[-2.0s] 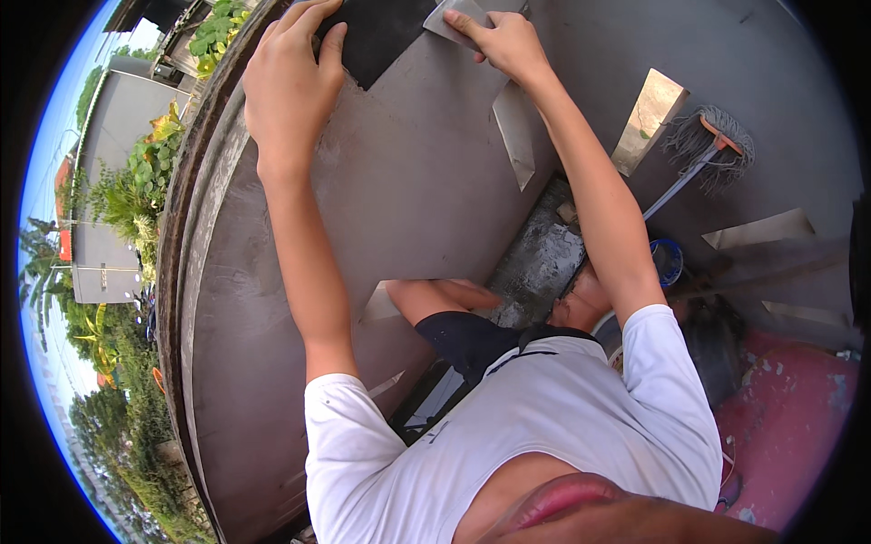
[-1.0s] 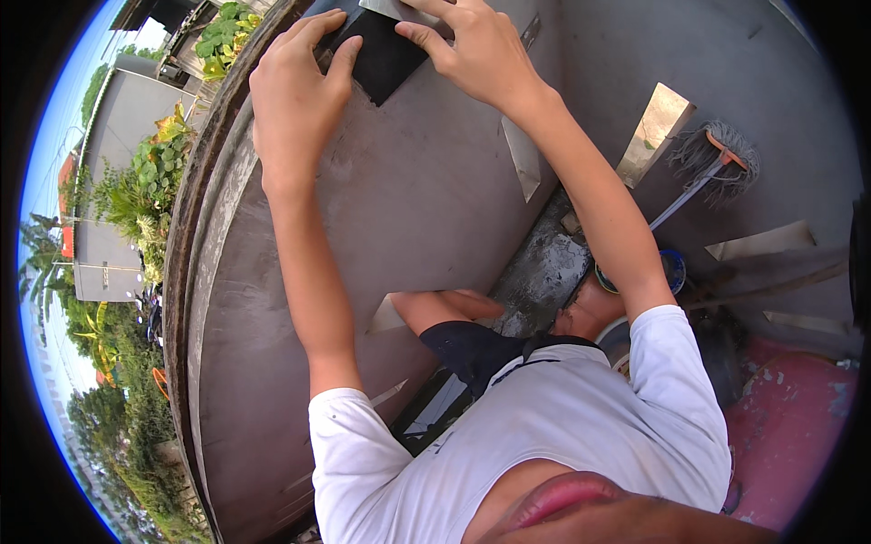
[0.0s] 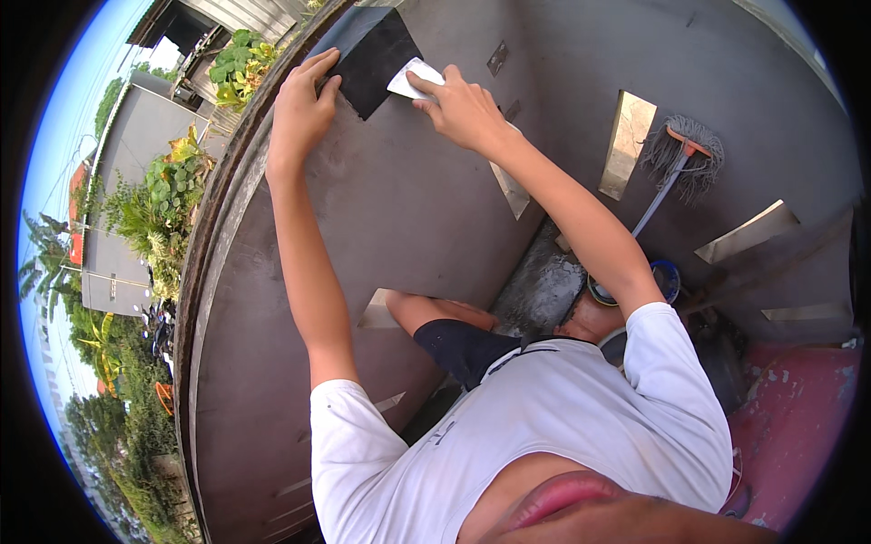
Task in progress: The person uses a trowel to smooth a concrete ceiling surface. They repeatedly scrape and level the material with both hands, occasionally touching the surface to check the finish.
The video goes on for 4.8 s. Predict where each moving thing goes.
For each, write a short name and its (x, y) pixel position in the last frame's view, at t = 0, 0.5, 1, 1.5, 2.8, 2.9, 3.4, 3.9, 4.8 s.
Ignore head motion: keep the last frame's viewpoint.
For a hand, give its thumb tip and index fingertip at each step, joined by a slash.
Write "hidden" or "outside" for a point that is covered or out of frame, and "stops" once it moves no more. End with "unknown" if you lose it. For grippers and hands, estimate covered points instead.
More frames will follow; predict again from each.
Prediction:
metal putty knife with cream handle: (419, 83) (405, 53) (426, 74) (522, 229) (400, 323) (393, 320) (340, 311) (334, 300) (314, 303)
left hand: (335, 76)/(336, 50) (346, 72)/(338, 48) (346, 68)/(336, 48) (374, 138)/(370, 102) (400, 327)/(357, 301) (380, 320)/(349, 292) (371, 337)/(382, 306) (372, 337)/(380, 318) (327, 352)/(328, 339)
right hand: (419, 102)/(412, 79) (375, 30)/(388, 56) (405, 69)/(427, 97) (525, 209)/(517, 235) (432, 340)/(429, 320) (418, 337)/(416, 322) (339, 303)/(350, 306) (320, 293)/(333, 296) (302, 286)/(304, 285)

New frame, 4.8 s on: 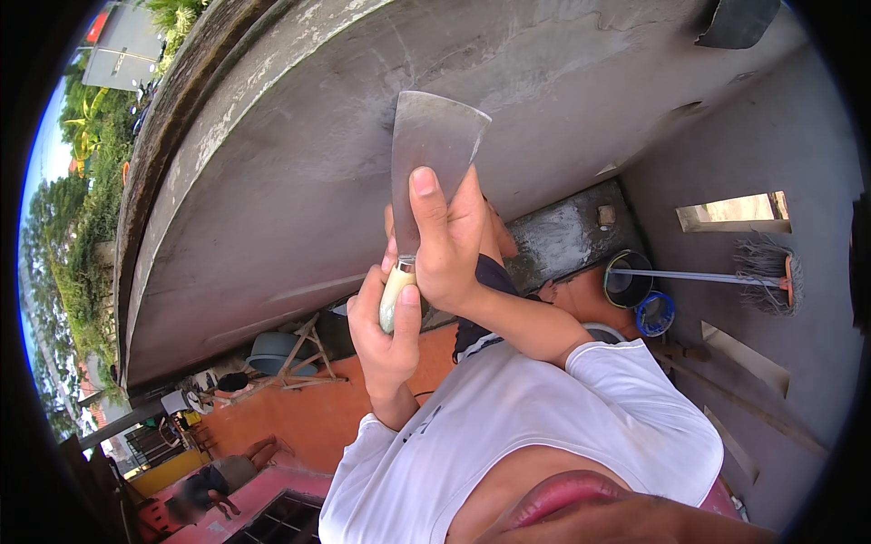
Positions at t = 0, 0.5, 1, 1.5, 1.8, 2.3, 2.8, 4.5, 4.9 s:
metal putty knife with cream handle: (419, 197) (410, 200) (419, 193) (419, 193) (424, 194) (432, 179) (433, 173) (463, 164) (467, 155)
left hand: (408, 288)/(400, 250) (403, 290)/(397, 263) (409, 279)/(401, 278) (411, 280)/(403, 259) (417, 282)/(413, 256) (418, 271)/(409, 265) (422, 271)/(411, 238) (447, 272)/(434, 239) (454, 260)/(443, 239)
right hand: (430, 170)/(418, 160) (425, 171)/(415, 170) (435, 163)/(422, 169) (440, 158)/(424, 168) (442, 164)/(427, 165) (448, 151)/(433, 157) (447, 153)/(431, 154) (470, 145)/(453, 147) (480, 130)/(463, 132)

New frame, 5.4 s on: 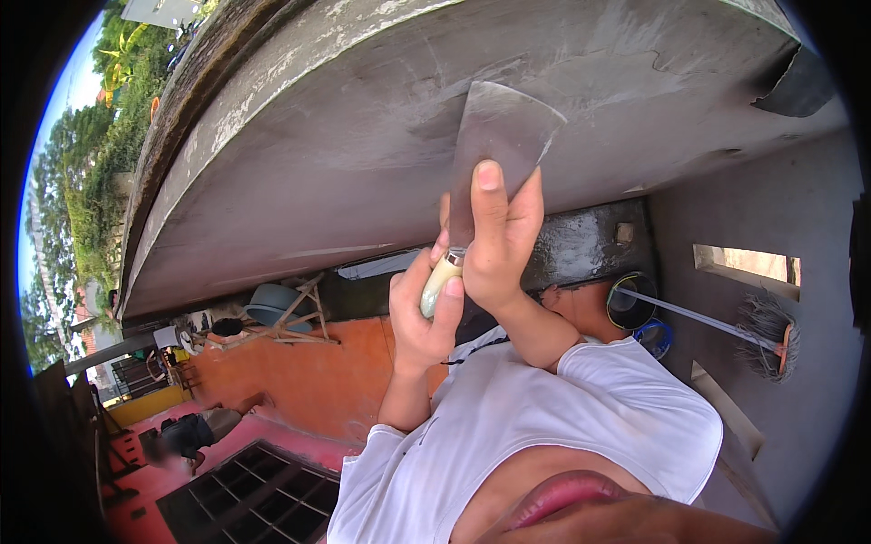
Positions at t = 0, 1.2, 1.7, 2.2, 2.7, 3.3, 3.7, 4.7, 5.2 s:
metal putty knife with cream handle: (475, 184) (538, 173) (557, 168) (563, 165) (568, 145) (583, 147) (561, 129) (577, 154) (571, 138)
left hand: (457, 276)/(456, 257) (538, 262)/(539, 227) (563, 253)/(559, 210) (563, 249)/(565, 205) (577, 243)/(583, 200) (596, 243)/(604, 192) (600, 250)/(601, 200) (596, 242)/(611, 206) (592, 240)/(601, 189)
right hand: (497, 162)/(486, 156) (540, 154)/(524, 132) (555, 153)/(542, 126) (553, 146)/(548, 116) (556, 135)/(551, 102) (562, 137)/(558, 105) (543, 138)/(546, 97) (562, 145)/(555, 115) (554, 132)/(550, 98)

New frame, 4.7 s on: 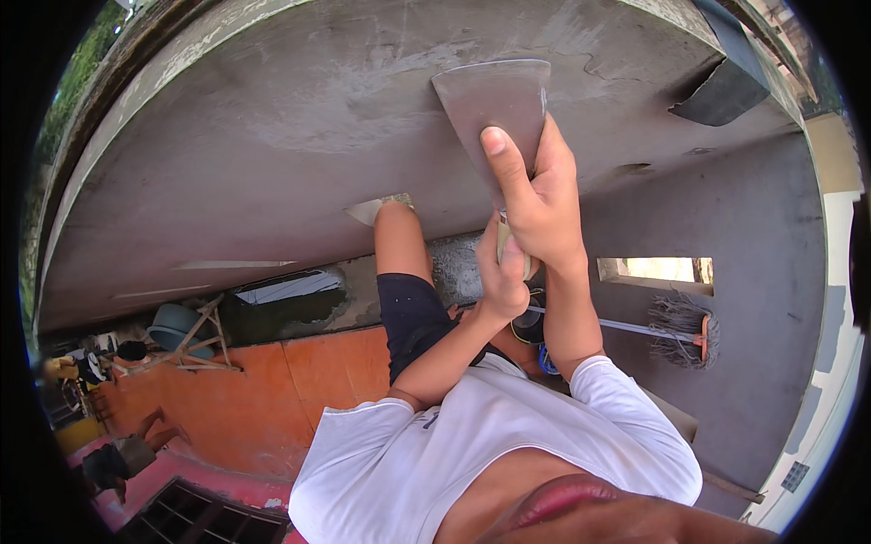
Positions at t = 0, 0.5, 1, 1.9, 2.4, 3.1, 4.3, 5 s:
metal putty knife with cream handle: (499, 150) (495, 133) (506, 145) (466, 141) (462, 136) (457, 143) (430, 177) (429, 168)
left hand: (514, 236)/(526, 206) (510, 233)/(517, 189) (511, 241)/(521, 203) (471, 243)/(472, 201) (463, 236)/(477, 205) (476, 239)/(488, 216) (407, 262)/(406, 243) (399, 253)/(396, 241)
right hand: (491, 132)/(484, 110) (486, 118)/(482, 93) (494, 127)/(493, 105) (461, 118)/(446, 95) (461, 108)/(441, 88) (463, 120)/(439, 102) (455, 153)/(428, 155) (456, 142)/(435, 125)

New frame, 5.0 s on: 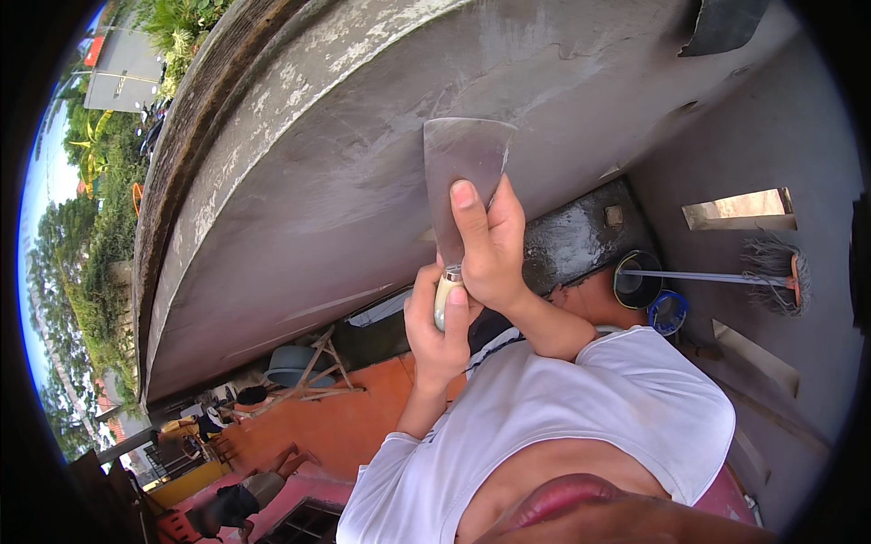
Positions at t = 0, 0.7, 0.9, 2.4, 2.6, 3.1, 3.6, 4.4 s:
metal putty knife with cream handle: (460, 204) (474, 188) (479, 188) (501, 172) (530, 141) (536, 140) (525, 161) (499, 179)
left hand: (459, 285)/(458, 271) (469, 273)/(476, 262) (477, 267)/(484, 256) (495, 261)/(503, 246) (509, 242)/(513, 225) (526, 249)/(533, 223) (528, 251)/(526, 216) (507, 260)/(520, 240)
right hand: (467, 182)/(448, 165) (476, 168)/(454, 157) (482, 165)/(459, 154) (515, 139)/(487, 140) (536, 122)/(505, 127) (539, 121)/(509, 110) (528, 138)/(501, 125) (490, 164)/(479, 146)

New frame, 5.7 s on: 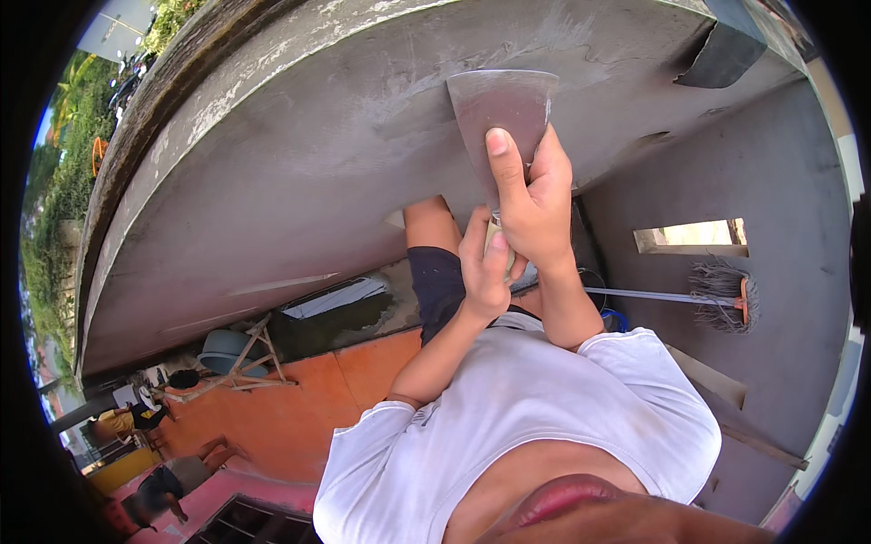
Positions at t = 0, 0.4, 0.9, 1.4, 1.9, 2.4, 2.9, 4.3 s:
metal putty knife with cream handle: (498, 155) (511, 158) (494, 163) (493, 159) (493, 154) (478, 157) (480, 149) (494, 145)
right hand: (493, 129)/(485, 118) (499, 138)/(500, 123) (492, 142)/(486, 131) (489, 138)/(483, 122) (490, 135)/(479, 122) (472, 135)/(462, 122) (474, 132)/(462, 118) (497, 127)/(477, 114)

